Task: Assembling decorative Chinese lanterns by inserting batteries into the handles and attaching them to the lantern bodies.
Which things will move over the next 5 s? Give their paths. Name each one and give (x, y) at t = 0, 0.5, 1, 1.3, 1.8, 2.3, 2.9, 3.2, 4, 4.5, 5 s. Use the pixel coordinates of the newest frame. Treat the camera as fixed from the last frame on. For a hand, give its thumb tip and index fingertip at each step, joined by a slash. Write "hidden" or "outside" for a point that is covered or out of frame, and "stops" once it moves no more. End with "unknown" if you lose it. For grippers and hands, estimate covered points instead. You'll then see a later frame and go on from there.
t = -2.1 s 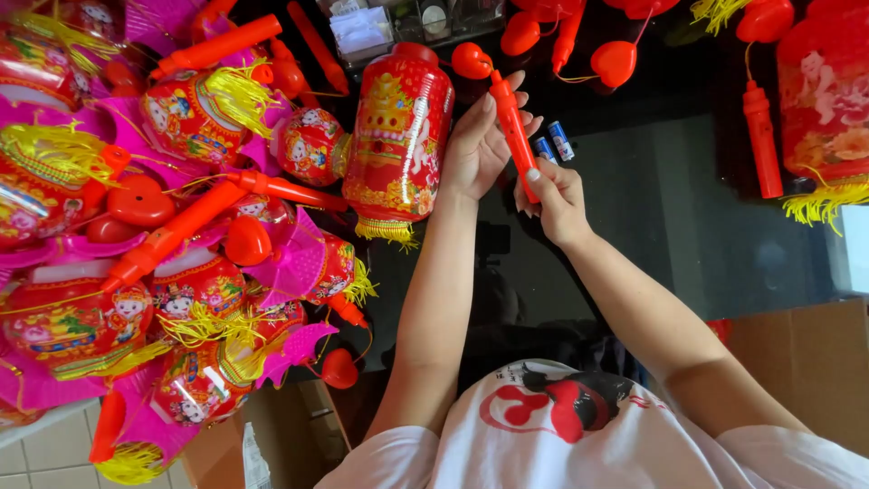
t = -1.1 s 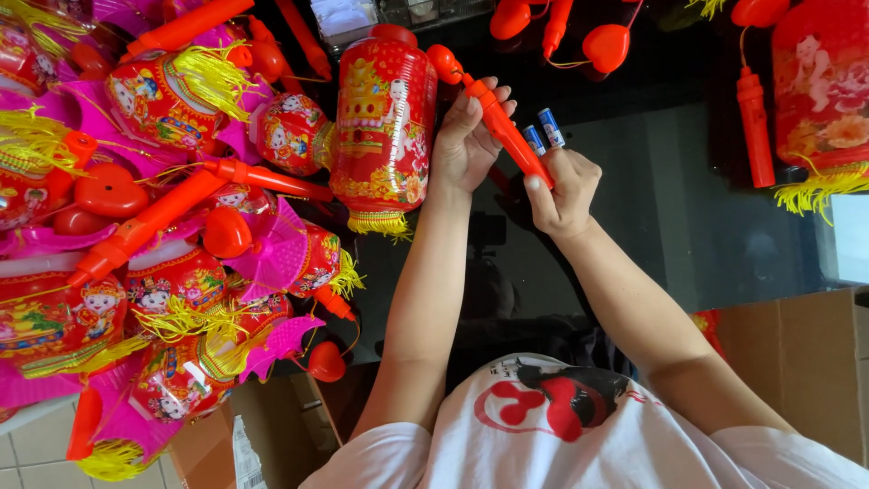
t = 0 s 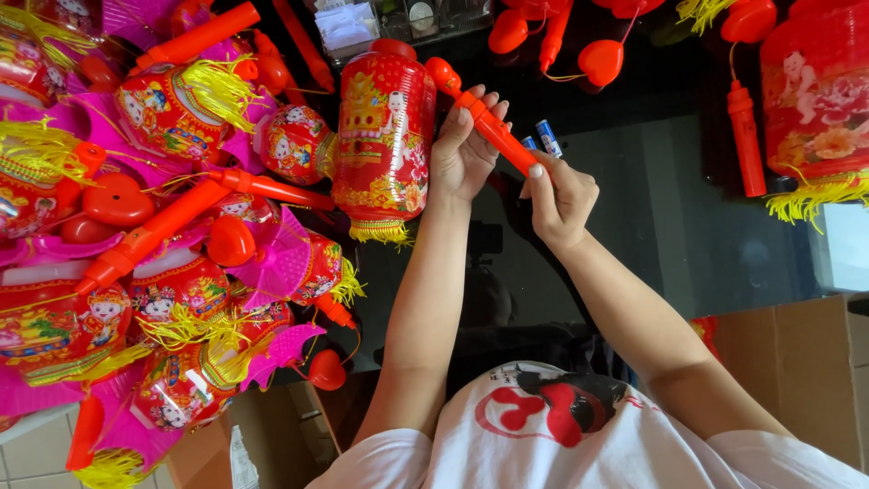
red tube lantern handle: (500, 136) (504, 135) (506, 135) (502, 131) (505, 128) (501, 153) (484, 114) (503, 122) (531, 143) (510, 130) (520, 168)
blue AA battery: (530, 144) (530, 144) (530, 144) (530, 144) (530, 144) (530, 144) (530, 144) (527, 163) (561, 153) hidden hidden
blue AA battery: (549, 139) (549, 139) (549, 139) (549, 139) (549, 139) (549, 139) (549, 139) (549, 139) (549, 139) (542, 132) (592, 113)
left hand: (467, 113)/(480, 90) (464, 110)/(478, 86) (464, 107)/(480, 85) (462, 105)/(478, 83) (463, 102)/(481, 82) (468, 101)/(485, 84) (499, 117)/(480, 104) (512, 126)/(488, 131) (524, 150)/(514, 149) (519, 143)/(496, 138) (531, 184)/(506, 168)
right hand: (540, 165)/(523, 155) (543, 164)/(534, 142) (533, 165)/(531, 141) (524, 173)/(532, 145) (530, 165)/(530, 152) (505, 179)/(509, 153) (531, 147)/(552, 149) (524, 168)/(537, 163) (551, 153)/(555, 147) (542, 141)/(563, 122) (592, 122)/(594, 85)

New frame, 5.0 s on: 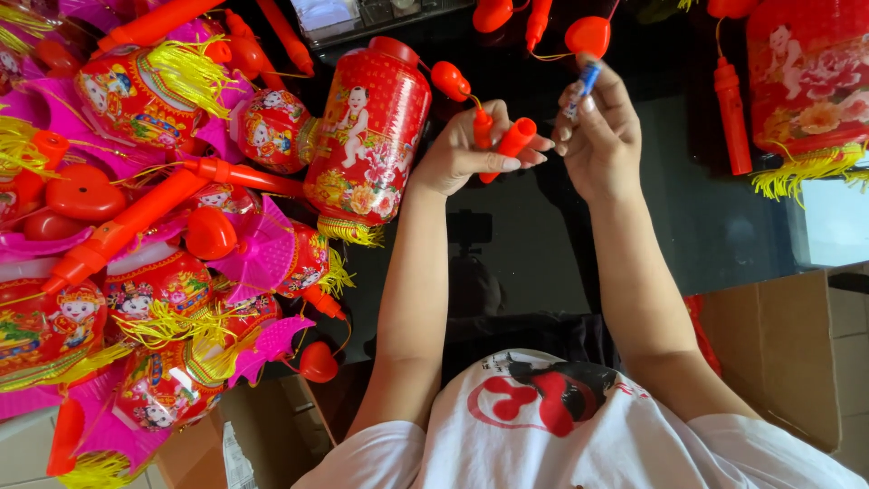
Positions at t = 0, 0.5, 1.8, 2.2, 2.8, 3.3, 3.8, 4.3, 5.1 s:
red tube lantern handle: (509, 147) (514, 158) (501, 96) (510, 117) (509, 125) (508, 118) (508, 113) (521, 122) (514, 131)
blue AA battery: (581, 88) (568, 114) (472, 66) hidden hidden hidden hidden hidden hidden
left hand: (520, 163)/(495, 147) (525, 172)/(500, 152) (430, 65)/(460, 64) (450, 72)/(481, 85) (467, 77)/(479, 66) (478, 80)/(480, 63) (485, 90)/(489, 66) (489, 95)/(493, 69) (490, 98)/(497, 75)
right hand: (581, 98)/(583, 61) (565, 123)/(583, 80) (528, 120)/(512, 95) (536, 138)/(525, 111) (520, 153)/(526, 128) (522, 144)/(528, 124) (534, 140)/(527, 129) (527, 140)/(536, 127) (533, 130)/(509, 164)

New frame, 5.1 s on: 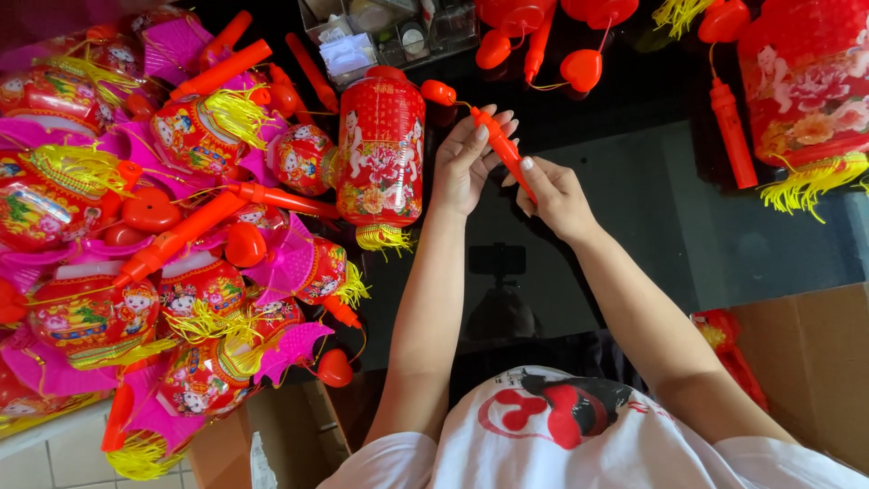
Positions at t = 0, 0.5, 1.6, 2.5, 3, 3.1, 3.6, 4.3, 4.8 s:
red cylindrical lantern with yellow tassel: (380, 149) (380, 149) (380, 149) (380, 149) (380, 149) (380, 149) (380, 149) (446, 177) (443, 185)
red tube lantern handle: (509, 158) (516, 162) (505, 167) (521, 194) (518, 192) (520, 193) (521, 190) (620, 156) (639, 156)
left hand: (485, 129)/(492, 109) (496, 139)/(502, 115) (496, 155)/(495, 138) (508, 158)/(503, 144) (504, 159)/(518, 146) (508, 165)/(524, 145) (508, 162)/(523, 144) (477, 234)/(432, 152) (453, 239)/(407, 171)
right hand: (526, 156)/(507, 187) (531, 145)/(511, 187) (505, 181)/(503, 172) (524, 173)/(506, 183) (519, 175)/(502, 187) (524, 174)/(508, 190) (524, 174)/(509, 193) (648, 159)/(590, 153) (681, 146)/(623, 147)

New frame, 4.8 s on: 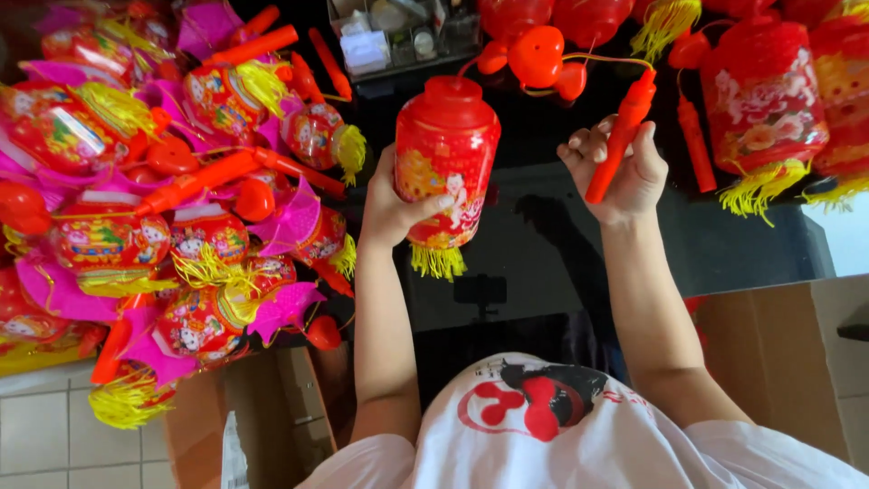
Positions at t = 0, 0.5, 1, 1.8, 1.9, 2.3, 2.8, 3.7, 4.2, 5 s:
red cylindrical lantern with yellow tassel: (445, 166) (445, 159) (447, 163) (452, 170) (451, 170) (454, 173) (455, 179) (458, 178) (499, 191) (522, 230)
red tube lantern handle: (619, 140) (551, 162) (537, 160) (530, 165) (530, 164) (534, 171) (524, 173) (524, 176) (558, 182) (611, 233)
left hand: (454, 203)/(418, 141) (415, 163)/(435, 145) (410, 155)/(442, 143) (411, 156)/(450, 156) (412, 156)/(451, 155) (418, 164)/(451, 160) (421, 172)/(451, 164) (430, 177)/(455, 165) (490, 254)/(468, 162) (497, 276)/(490, 228)
right hand: (654, 131)/(606, 131) (570, 150)/(533, 159) (553, 147)/(523, 154) (542, 144)/(511, 154) (543, 144)/(513, 152) (541, 144)/(516, 158) (536, 158)/(511, 167) (528, 163)/(507, 175) (541, 193)/(540, 177) (604, 249)/(585, 220)

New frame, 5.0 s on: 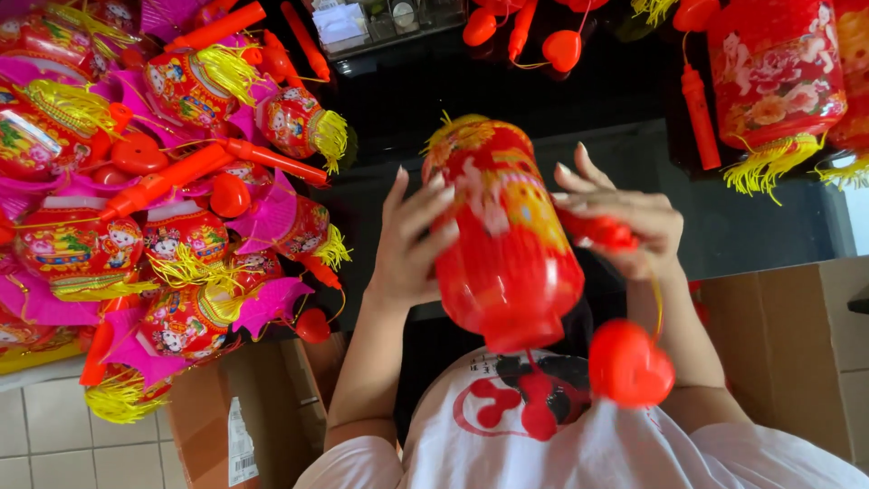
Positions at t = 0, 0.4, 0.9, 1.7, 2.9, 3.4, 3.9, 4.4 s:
red cylindrical lantern with yellow tassel: (500, 231) (432, 189) (440, 177) (480, 180) (435, 157) (421, 138) stops
red tube lantern handle: (597, 230) (569, 169) (548, 180) (570, 169) (531, 161) stops
left hand: (477, 277)/(466, 230) (446, 265)/(446, 183) (433, 214)/(456, 161) (409, 170)/(456, 157) (428, 161)/(401, 138) (535, 261)/(520, 216) (525, 129)/(530, 121) (522, 135)/(541, 126)
right hand: (590, 247)/(570, 215) (592, 153)/(546, 128) (565, 159)/(530, 140) (593, 157)/(569, 133) (546, 149)/(507, 153) (532, 156)/(507, 178) (540, 155)/(520, 177) (534, 154)/(511, 174)

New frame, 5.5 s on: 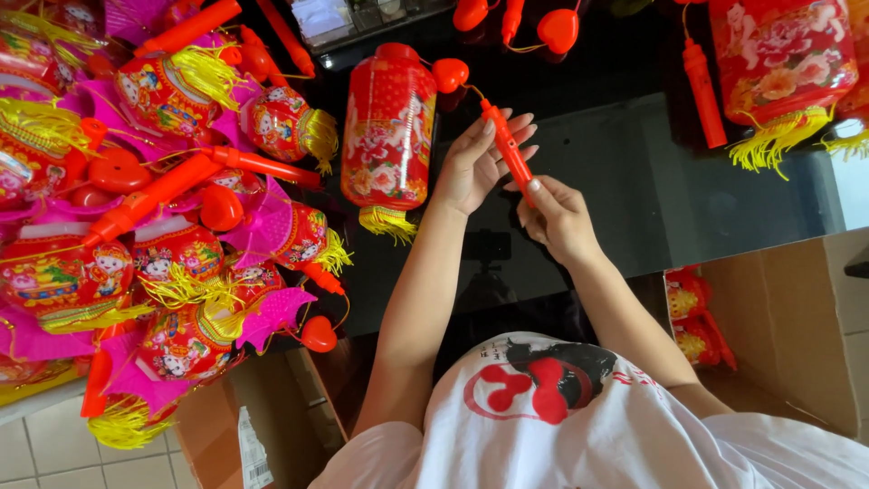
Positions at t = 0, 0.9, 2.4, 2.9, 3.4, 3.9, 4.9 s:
left hand: (493, 123)/(509, 110) (482, 125)/(501, 112) (482, 123)/(501, 112) (480, 124)/(499, 113) (483, 126)/(501, 114) (488, 126)/(506, 115) (473, 116)/(502, 117)
right hand: (534, 180)/(513, 188) (530, 187)/(545, 162) (520, 187)/(538, 165) (520, 198)/(541, 162) (530, 189)/(550, 171) (531, 184)/(539, 169) (513, 133)/(526, 130)

